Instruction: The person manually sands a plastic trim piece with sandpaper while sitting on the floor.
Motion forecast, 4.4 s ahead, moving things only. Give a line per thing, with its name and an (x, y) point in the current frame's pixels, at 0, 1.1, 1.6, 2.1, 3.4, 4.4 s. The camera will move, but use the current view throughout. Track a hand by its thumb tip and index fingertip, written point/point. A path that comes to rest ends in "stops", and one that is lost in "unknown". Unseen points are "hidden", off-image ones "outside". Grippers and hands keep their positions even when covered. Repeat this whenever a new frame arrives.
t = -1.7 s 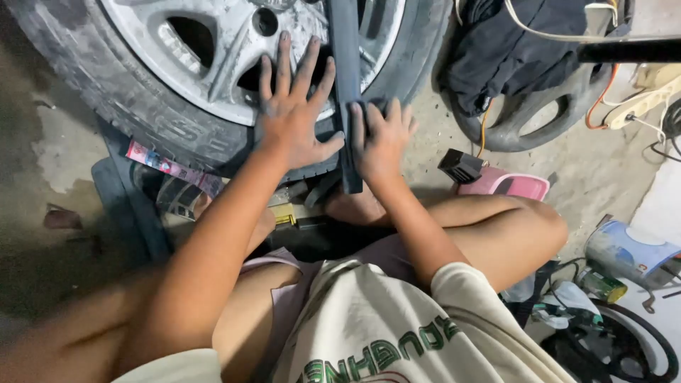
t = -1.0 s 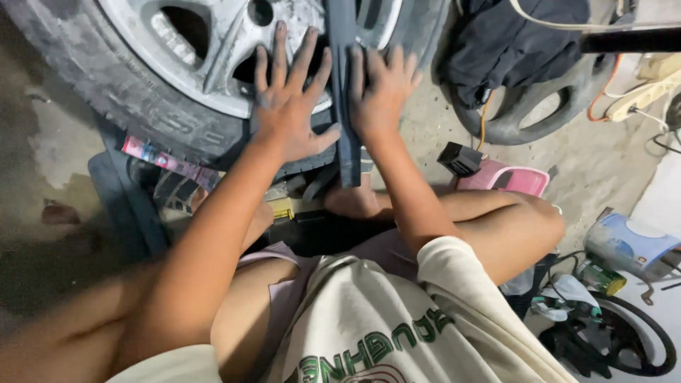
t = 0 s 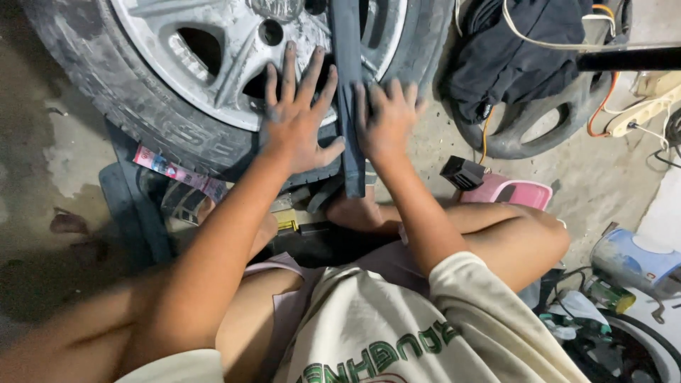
gray sandpaper block: (369, 109) (366, 131) (363, 113) (364, 81) (366, 73) (368, 89)
right hand: (360, 88)/(370, 96) (360, 114)/(366, 121) (355, 96)/(364, 95) (358, 68)/(363, 63) (361, 55)/(369, 61) (361, 75)/(367, 70)

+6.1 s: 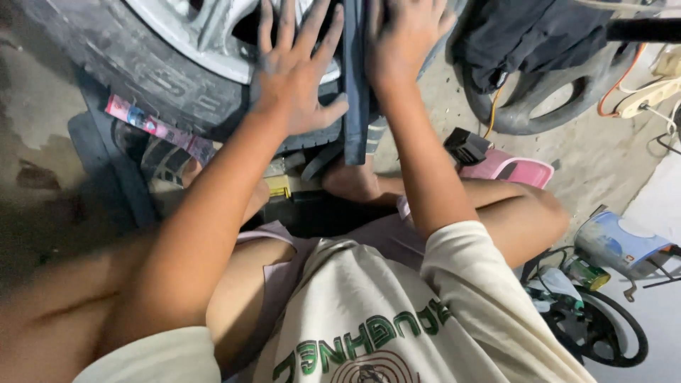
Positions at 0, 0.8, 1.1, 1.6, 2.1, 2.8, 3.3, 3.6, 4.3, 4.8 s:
gray sandpaper block: hidden hidden (375, 19) outside (378, 24) (382, 57) (376, 108) (376, 105) (377, 100) (379, 64)
left hand: (347, 92)/(344, 5) (351, 92)/(345, 5) (352, 93)/(347, 7) (355, 95)/(350, 17) (350, 93)/(346, 27) (348, 91)/(345, 12) (347, 92)/(348, 13) stops

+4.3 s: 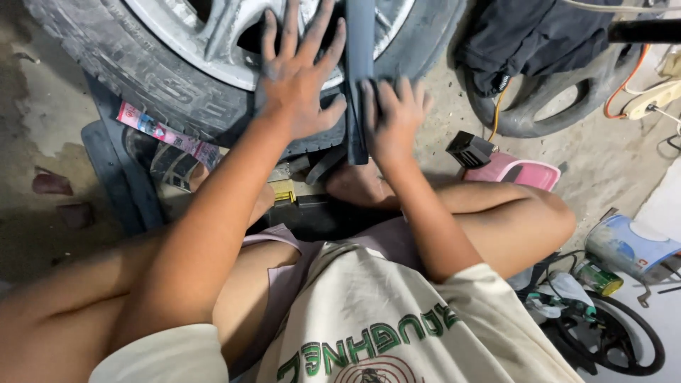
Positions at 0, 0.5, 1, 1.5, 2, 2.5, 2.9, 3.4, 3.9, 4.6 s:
gray sandpaper block: (376, 104) (377, 70) (379, 24) outside (380, 51) (377, 112) (385, 33) (382, 8) (382, 44) (376, 123)
right hand: (366, 79)/(374, 78) (367, 51)/(375, 42) unknown

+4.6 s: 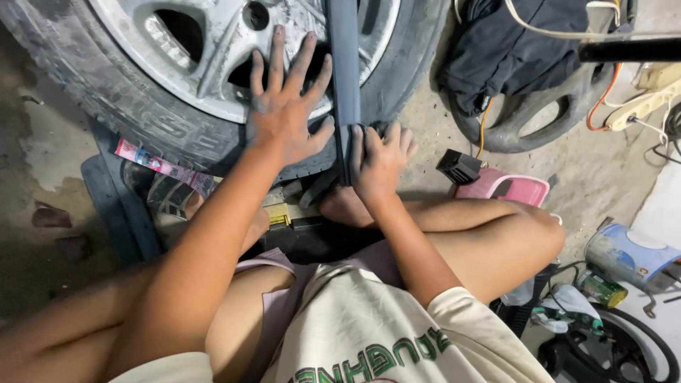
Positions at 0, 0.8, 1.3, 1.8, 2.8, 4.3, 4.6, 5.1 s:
gray sandpaper block: (362, 147) (360, 59) (362, 54) (361, 53) (362, 58) (367, 56) (364, 143) (366, 136)
right hand: (356, 124)/(362, 128) (355, 49)/(366, 53) (359, 41)/(368, 45) (360, 43)/(369, 46) (359, 50)/(366, 53) (363, 44)/(368, 45) (359, 118)/(364, 120) (362, 110)/(366, 115)

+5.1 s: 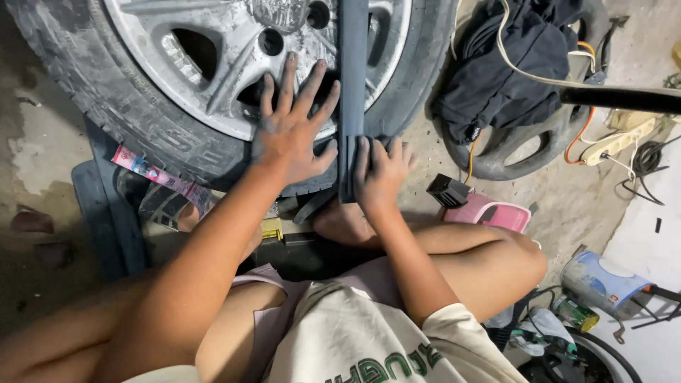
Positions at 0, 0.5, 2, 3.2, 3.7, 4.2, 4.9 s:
gray sandpaper block: (366, 161) (371, 142) (371, 70) hidden (368, 53) (366, 39) (368, 94)
right hand: (364, 136)/(367, 140) (365, 117)/(369, 120) (366, 59)/(373, 60) unknown

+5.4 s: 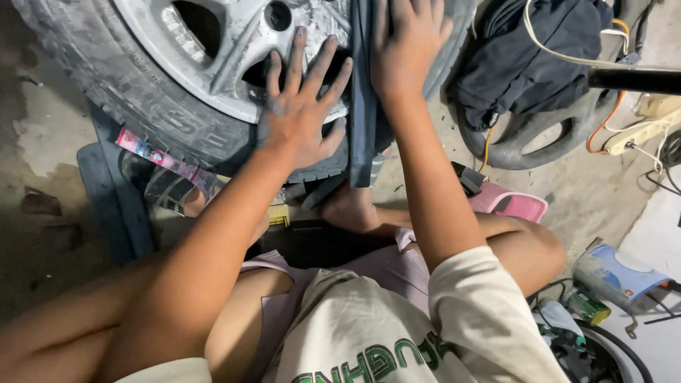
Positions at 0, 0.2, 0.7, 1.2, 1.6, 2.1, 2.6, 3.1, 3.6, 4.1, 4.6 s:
long gray plastic trim strip: (362, 64) (362, 64) (362, 64) (362, 64) (362, 64) (362, 64) outside (354, 17) (366, 30) (370, 44) (376, 63)
gray sandpaper block: (385, 23) (372, 150) (377, 109) (394, 191) (431, 176) (441, 135) (451, 145) (390, 165) (373, 165) (366, 157) (370, 156)
left hand: (339, 124)/(349, 57) (339, 125)/(349, 57) (338, 123)/(348, 56) (340, 116)/(349, 52) (366, 102)/(378, 47) (377, 127)/(373, 83) (355, 102)/(333, 63) (354, 152)/(338, 137) (346, 187)/(344, 169) (353, 189)/(349, 175) (368, 88)/(346, 66)
right hand: (375, 13)/(383, 8) (364, 123)/(371, 123) (369, 90)/(377, 82) (406, 170)/(391, 177) (437, 170)/(428, 162) (417, 139)/(452, 117) (440, 149)/(415, 155) (390, 167)/(405, 135) (370, 163)/(383, 136) (363, 166)/(370, 138) (365, 170)/(376, 143)

